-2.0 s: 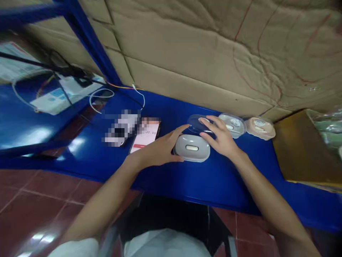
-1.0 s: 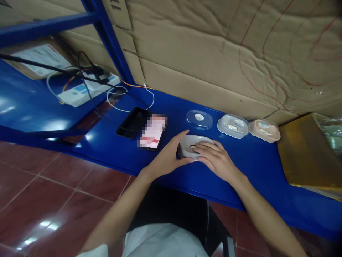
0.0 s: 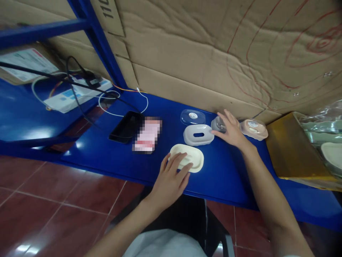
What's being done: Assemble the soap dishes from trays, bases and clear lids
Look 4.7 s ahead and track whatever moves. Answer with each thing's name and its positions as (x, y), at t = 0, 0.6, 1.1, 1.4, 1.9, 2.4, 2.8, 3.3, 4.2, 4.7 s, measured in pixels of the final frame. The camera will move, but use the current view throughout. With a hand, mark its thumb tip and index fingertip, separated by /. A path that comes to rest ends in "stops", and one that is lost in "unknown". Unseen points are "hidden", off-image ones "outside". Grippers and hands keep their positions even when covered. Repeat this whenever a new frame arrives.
cream oval soap dish base: (187, 158) (187, 157) (198, 157) stops
clear oval lid with sticker: (221, 124) (230, 141) (235, 139) (221, 124) stops
light grey slotted soap tray: (220, 126) (230, 145) (212, 169) (225, 197) (206, 168) (246, 146) (228, 141) stops
cream oval soap dish base: hidden hidden (204, 174) (211, 194) (201, 173) (221, 180) (222, 166) (225, 164) (218, 164) (214, 158)
peach slotted soap tray: (254, 130) (254, 130) (254, 130) (254, 130) (254, 130) (254, 130) (254, 130) (253, 143) (251, 171) (240, 182)
left hand: (186, 173)/(193, 166) (195, 170)/(201, 159) (224, 185)/(196, 141) (236, 223)/(208, 163) (212, 183)/(200, 146) (237, 196)/(212, 158) (232, 187)/(210, 152) (221, 176)/(216, 151) (220, 192)/(223, 181) (220, 192)/(212, 157)
right hand: (211, 131)/(216, 114) (226, 153)/(228, 130) (224, 151)/(228, 119) (212, 129)/(217, 114) (209, 201)/(204, 168) (242, 161)/(240, 150) (233, 146)/(229, 137) unknown

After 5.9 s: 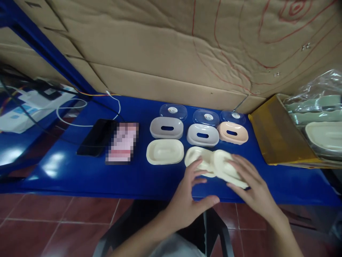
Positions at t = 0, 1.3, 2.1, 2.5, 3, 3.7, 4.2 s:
clear oval lid with sticker: (173, 112) (173, 112) (173, 112) (173, 112) (173, 112) (173, 112) (155, 112)
grey slotted soap tray: (167, 128) (167, 128) (148, 123) (141, 162) (143, 168) (143, 168) (148, 168)
cream oval soap dish base: (165, 151) (148, 148) (148, 168) (149, 176) (151, 173) (152, 173) (155, 174)
cream oval soap dish base: (200, 161) (184, 159) stops
cream oval soap dish base: (230, 168) (222, 158) stops
left hand: (214, 194)/(202, 161) (175, 156)/(178, 140) (145, 183)/(147, 169) (138, 183)/(113, 164) (140, 185)/(131, 162) (142, 182)/(131, 158) (144, 183)/(131, 158)
right hand: (228, 184)/(228, 163) (231, 119)/(230, 111) (156, 135)/(152, 131) (161, 175)/(147, 173) (160, 181)/(150, 178) (155, 176)/(149, 176) (155, 121)/(148, 106)

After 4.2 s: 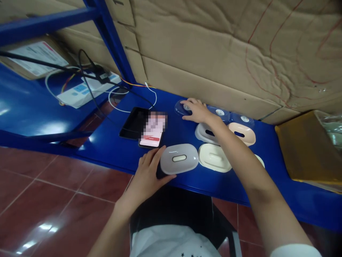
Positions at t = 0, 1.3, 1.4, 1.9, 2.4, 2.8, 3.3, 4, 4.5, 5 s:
clear oval lid with sticker: (186, 109) (175, 158) (175, 158) (176, 154) (179, 118) (186, 114) stops
grey slotted soap tray: (179, 158) (175, 162) (175, 161) (176, 157) (179, 121) (186, 117) stops
clear oval lid with sticker: (219, 114) (219, 114) (219, 114) (219, 114) (219, 114) (219, 114) (219, 114) (219, 114) (216, 113) (201, 149)
light grey slotted soap tray: (207, 133) (207, 133) (207, 133) (207, 133) (207, 133) (207, 133) (207, 133) (195, 156) stops
cream oval soap dish base: (215, 158) (215, 158) (215, 158) (215, 158) (215, 158) (214, 157) (192, 167) (194, 165) stops
left hand: (171, 172)/(165, 146) (171, 172)/(165, 149) (171, 172)/(166, 149) (171, 168)/(164, 144) (168, 163)/(168, 152) (171, 177)/(173, 168) (172, 155)/(183, 147) (176, 146)/(191, 141) (183, 152)/(188, 142) (176, 146)/(190, 143)
right hand: (184, 117)/(180, 101) (181, 172)/(164, 158) (180, 173)/(164, 159) (177, 168)/(167, 154) (178, 127)/(173, 112) (209, 169)/(206, 152) (203, 162)/(198, 147) (202, 179)/(192, 168) (210, 123)/(211, 107) (202, 160)/(201, 139)

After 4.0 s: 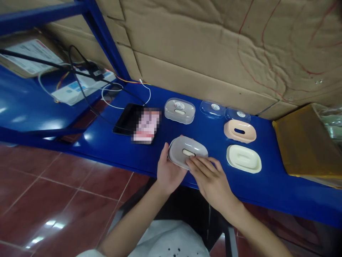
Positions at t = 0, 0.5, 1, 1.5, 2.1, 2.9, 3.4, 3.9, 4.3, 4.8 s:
clear oval lid with sticker: (213, 109) (211, 109) (193, 144) (188, 153) (206, 130) (208, 112) stops
light grey slotted soap tray: (188, 152) (186, 154) (188, 153) (187, 155) (206, 133) (208, 115) stops
cream oval soap dish base: (186, 161) (186, 163) (186, 161) (185, 161) (204, 139) hidden hidden hidden hidden hidden
clear oval lid with sticker: (238, 115) (238, 115) (238, 115) (238, 115) (238, 115) (238, 115) (238, 115) (238, 115) (238, 115) (231, 134)
peach slotted soap tray: (240, 131) (240, 131) (240, 131) (240, 131) (240, 131) (240, 131) (239, 131) (193, 150) (192, 152) (196, 154)
cream oval soap dish base: (244, 158) (244, 158) (244, 158) (244, 158) (244, 158) (241, 158) (192, 153) (188, 158) (191, 161) (195, 162)
left hand: (169, 142)/(184, 137) (175, 148)/(182, 138) (168, 141)/(184, 138) (172, 141)/(184, 137) (180, 145)/(189, 138) (194, 154)/(205, 148) (173, 141)/(188, 136) (173, 145)/(192, 144) (171, 144)/(189, 140) (177, 144)/(194, 141)
right hand: (195, 174)/(184, 164) (206, 119)/(207, 103) (194, 155)/(192, 134) (189, 168)/(184, 147) (204, 144)/(203, 125) (232, 172)/(227, 161) (230, 142)/(231, 127) (189, 166)/(183, 151) (214, 145)/(211, 131) (225, 142)/(231, 124)

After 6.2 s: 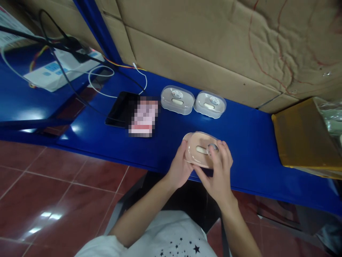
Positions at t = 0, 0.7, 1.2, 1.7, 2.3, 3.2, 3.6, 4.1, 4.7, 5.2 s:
light grey slotted soap tray: (209, 106) (209, 106) (209, 106) (209, 106) (208, 106) (209, 140) (208, 141) (210, 135) (208, 125) (207, 127)
cream oval soap dish base: hidden hidden hidden hidden hidden (210, 148) (207, 148) (210, 144) (201, 154) (207, 154)
clear oval lid with sticker: (204, 149) (213, 149) (243, 136) (245, 127) (249, 116) stops
peach slotted soap tray: (202, 150) (211, 151) (241, 138) (244, 130) (247, 119) stops
left hand: (186, 137)/(203, 136) (191, 138)/(203, 137) (197, 146)/(202, 136) (198, 149)/(207, 146) (189, 153)/(196, 151) (199, 158)/(202, 138) (198, 155)/(198, 134) (201, 162)/(198, 137) (200, 168)/(199, 165) (209, 170)/(213, 157)
right hand: (197, 165)/(211, 148) (209, 168)/(228, 140) (237, 150)/(256, 130) unknown

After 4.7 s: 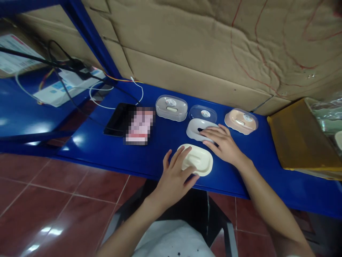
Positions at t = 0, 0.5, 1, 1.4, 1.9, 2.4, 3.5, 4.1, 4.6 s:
clear oval lid with sticker: (172, 107) (172, 107) (170, 106) (165, 119) (169, 105) (176, 107) stops
grey slotted soap tray: (172, 110) (172, 110) (170, 110) (157, 141) (153, 148) (161, 139) (171, 125) stops
cream oval soap dish base: hidden hidden hidden (158, 150) (154, 158) (157, 161) (168, 160) (164, 161) (164, 161)
clear oval lid with sticker: (242, 119) (242, 119) (242, 119) (242, 119) (242, 119) (242, 119) (239, 120) (208, 180) (232, 123)
peach slotted soap tray: (240, 122) (240, 122) (240, 122) (240, 122) (240, 122) (240, 122) (238, 122) (205, 182) (202, 184)
left hand: (195, 174)/(195, 171) (205, 176)/(208, 162) (172, 160)/(167, 146) (139, 140)/(158, 127) (136, 148)/(154, 135) (149, 160)/(152, 143) (154, 171)/(161, 147) (210, 213)/(188, 152) (198, 215)/(185, 157)
right hand: (204, 142)/(199, 133) (205, 139)/(198, 132) (169, 118)/(165, 94) (161, 134)/(155, 108) (164, 123)/(161, 108) (164, 152)/(156, 141) (235, 128)/(239, 110) (213, 225)/(201, 164) (227, 131)/(230, 114)

